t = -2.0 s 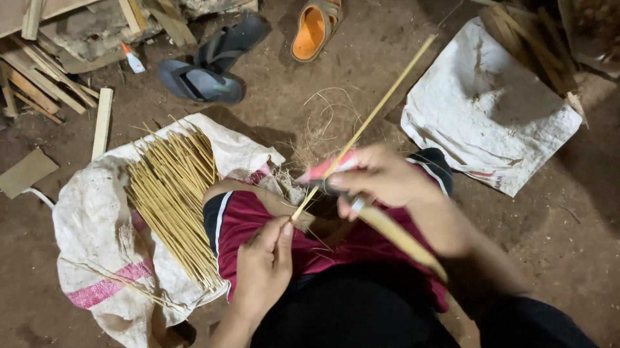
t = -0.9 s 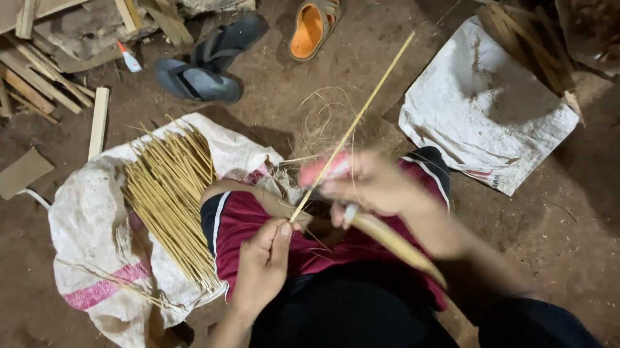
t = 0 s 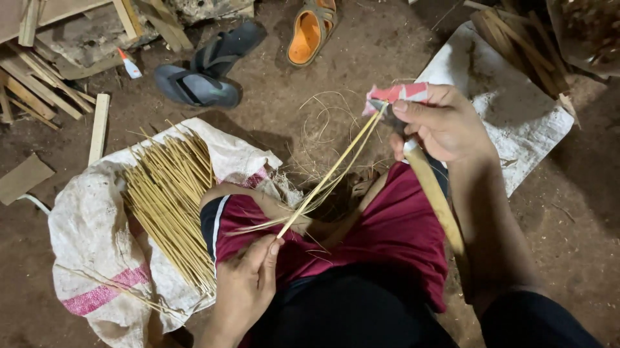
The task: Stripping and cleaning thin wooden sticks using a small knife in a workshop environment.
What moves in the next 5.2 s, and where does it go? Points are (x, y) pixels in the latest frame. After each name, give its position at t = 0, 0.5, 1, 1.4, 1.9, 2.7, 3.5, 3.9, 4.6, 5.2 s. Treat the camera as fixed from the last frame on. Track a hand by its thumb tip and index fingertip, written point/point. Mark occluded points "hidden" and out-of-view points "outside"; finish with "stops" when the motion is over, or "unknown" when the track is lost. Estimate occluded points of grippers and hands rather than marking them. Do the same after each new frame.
small knife with long wooden handle: (427, 182) (405, 193) (379, 228) (412, 197) (388, 228) (394, 219) (401, 208) (460, 149) (406, 202) (409, 196)
thin bamboo stick: (331, 171) (331, 163) (224, 205) (302, 168) (366, 124) (358, 135) (348, 145) (329, 161) (354, 143) (353, 146)
left hand: (274, 244)/(279, 240) (275, 237)/(277, 228) (265, 172)/(266, 166) (295, 213)/(283, 192) (296, 206)/(291, 194) (295, 221)/(297, 216) (291, 235)/(299, 233) (271, 245)/(278, 244) (292, 230)/(297, 224) (294, 229)/(306, 222)
right hand: (401, 110)/(384, 104) (365, 135)/(346, 123) (338, 168)/(329, 161) (385, 128)/(372, 123) (341, 181)/(323, 161) (348, 174)/(330, 163) (359, 160)/(342, 150) (458, 63)/(445, 52) (365, 149)/(346, 138) (367, 138)/(348, 128)

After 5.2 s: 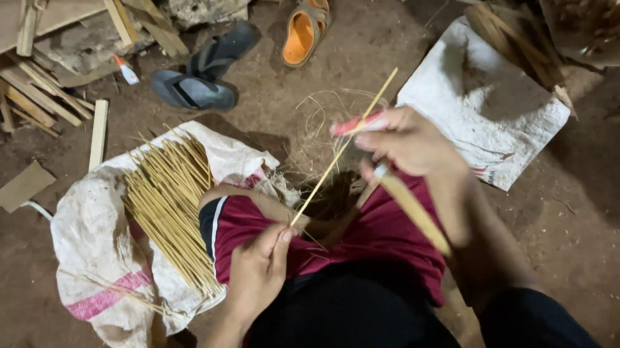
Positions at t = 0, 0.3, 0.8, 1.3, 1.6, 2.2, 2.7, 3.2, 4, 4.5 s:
small knife with long wooden handle: (401, 195) (403, 191) (444, 153) (404, 186) (413, 184) (413, 190) (399, 198) (374, 233) (376, 232) (379, 228)
thin bamboo stick: (344, 148) (337, 146) (317, 159) (332, 163) (143, 176) (326, 158) (356, 134) (356, 126) (349, 122) (346, 145)
left hand: (289, 232)/(301, 225) (281, 226)/(287, 219) (273, 243)/(280, 238) (282, 248)/(289, 240) (225, 208)/(220, 196) (264, 207)/(263, 200) (282, 223)/(283, 210) (290, 216)/(287, 203) (300, 221)/(305, 214) (303, 212)/(300, 205)
right hand: (357, 140)/(339, 131) (356, 131)/(337, 118) (422, 60)/(408, 36) (363, 128)/(343, 121) (380, 112)/(369, 111) (380, 119)/(362, 110) (361, 142)/(344, 133) (324, 190)/(304, 179) (323, 188)/(305, 175) (331, 186)/(312, 178)

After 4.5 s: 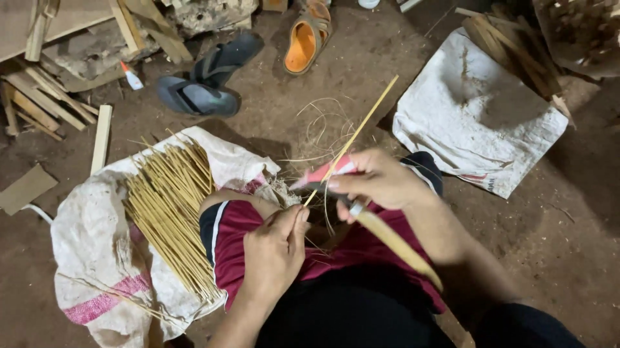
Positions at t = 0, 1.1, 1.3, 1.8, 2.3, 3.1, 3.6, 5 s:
small knife with long wooden handle: (380, 229) (400, 192) (379, 227) (394, 210) (386, 226) (399, 210) (429, 190) (295, 216)
thin bamboo stick: (347, 147) (173, 170) (245, 195) (353, 136) (359, 134) (355, 145) (337, 160) (204, 222)
left hand: (304, 213)/(301, 206) (226, 199)/(229, 191) (275, 178)/(277, 169) (287, 213)/(288, 211) (296, 210)/(293, 203) (300, 222)/(301, 204) (293, 216)/(294, 214) (199, 253)/(201, 249)
right hand: (332, 187)/(313, 179) (365, 132)/(349, 119) (333, 161)/(317, 153) (356, 153)/(338, 135) (340, 176)/(321, 160) (359, 156)/(343, 151) (398, 108)/(380, 94) (229, 172)/(226, 160)

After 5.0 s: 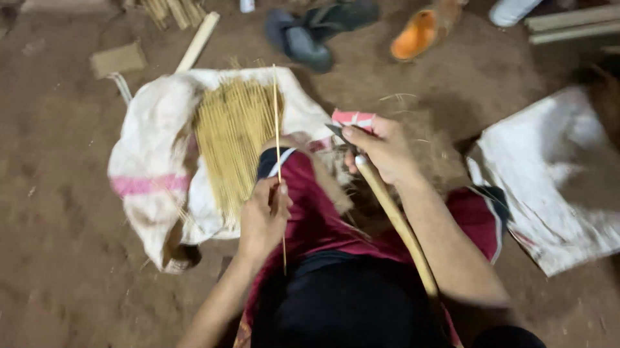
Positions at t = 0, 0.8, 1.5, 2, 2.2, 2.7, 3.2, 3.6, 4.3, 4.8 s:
small knife with long wooden handle: (384, 200) (203, 198) (252, 161) (275, 160) (293, 156) (306, 176) (292, 185) (299, 181) (442, 235) (582, 231)
thin bamboo stick: (279, 164) (176, 195) (166, 202) stops
thin bamboo stick: hidden hidden hidden hidden hidden hidden hidden (217, 111) (466, 135) (443, 157)
left hand: (282, 189)/(282, 188) (152, 213)/(154, 214) (213, 179)/(214, 178) (236, 176)/(226, 170) (216, 170)/(216, 172) (211, 168)/(208, 165) (232, 162)/(233, 166) (212, 161)/(215, 156) (380, 175)/(385, 169) (362, 193)/(364, 186)
right hand: (345, 130)/(343, 118) (145, 147)/(157, 146) (218, 95)/(220, 93) (247, 98)/(255, 108) (257, 87)/(266, 93) (255, 117)/(265, 120) (239, 136)/(246, 139) (247, 126)/(251, 127) (416, 171)/(412, 158) outside

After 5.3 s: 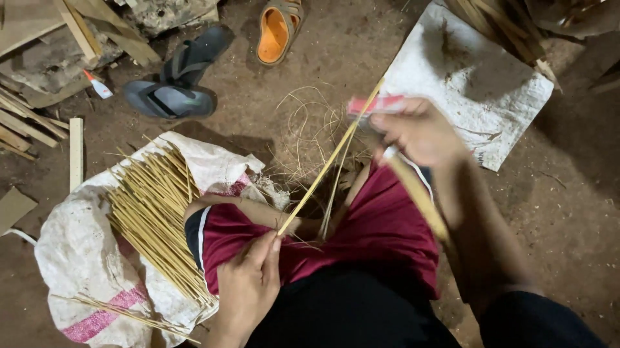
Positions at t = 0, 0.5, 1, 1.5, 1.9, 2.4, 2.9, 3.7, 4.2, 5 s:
small knife with long wooden handle: (412, 186) (385, 210) (366, 239) (386, 217) (385, 217) (412, 175) (386, 211) (401, 195) (388, 204) (419, 167)
thin bamboo stick: (331, 158) (336, 146) (340, 141) (340, 149) (333, 150) (329, 162) (337, 145) (144, 217) (304, 181) (318, 167)
left hand: (273, 240)/(277, 230) (278, 235)/(287, 225) (288, 233)/(294, 225) (284, 238)/(295, 237) (282, 240)/(297, 238) (270, 254)/(282, 252) (291, 238)/(300, 231) (220, 237)/(214, 229) (325, 237)/(314, 220) (262, 248)/(262, 242)
right hand: (372, 121)/(355, 109) (337, 161)/(320, 154) (318, 206)/(297, 196) (340, 172)/(319, 162) (336, 162)/(313, 146) (373, 92)/(359, 92) (341, 159)/(325, 148) (361, 124)/(344, 119) (353, 142)/(336, 137) (384, 90)/(367, 83)

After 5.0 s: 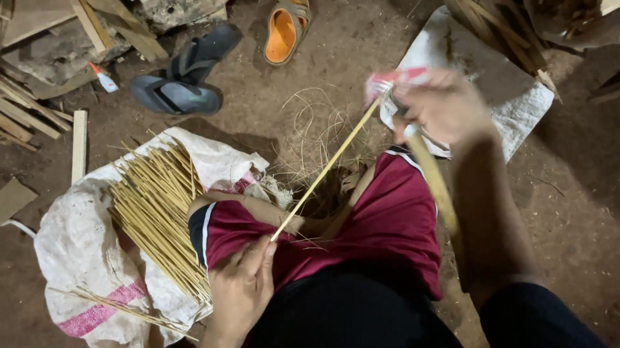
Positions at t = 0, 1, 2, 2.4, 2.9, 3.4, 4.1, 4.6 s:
small knife with long wooden handle: (428, 169) (443, 170) (388, 230) (381, 234) (399, 211) (427, 183) (409, 194) (395, 221)
thin bamboo stick: (327, 166) (314, 155) (346, 139) (351, 147) (333, 162) (170, 189) (354, 136) (365, 128)
left hand: (270, 244)/(269, 238) (269, 248)/(275, 236) (295, 232)/(313, 235) (306, 230)/(313, 224) (289, 238)/(298, 227) (230, 222)/(230, 208) (284, 217)/(286, 212) (298, 214)/(296, 206)
right hand: (397, 92)/(380, 84) (427, 65)/(418, 62) (337, 191)/(314, 178) (333, 198)/(317, 196) (350, 155)/(328, 141) (397, 104)/(379, 98) (374, 127)/(358, 113) (347, 172)/(323, 157)

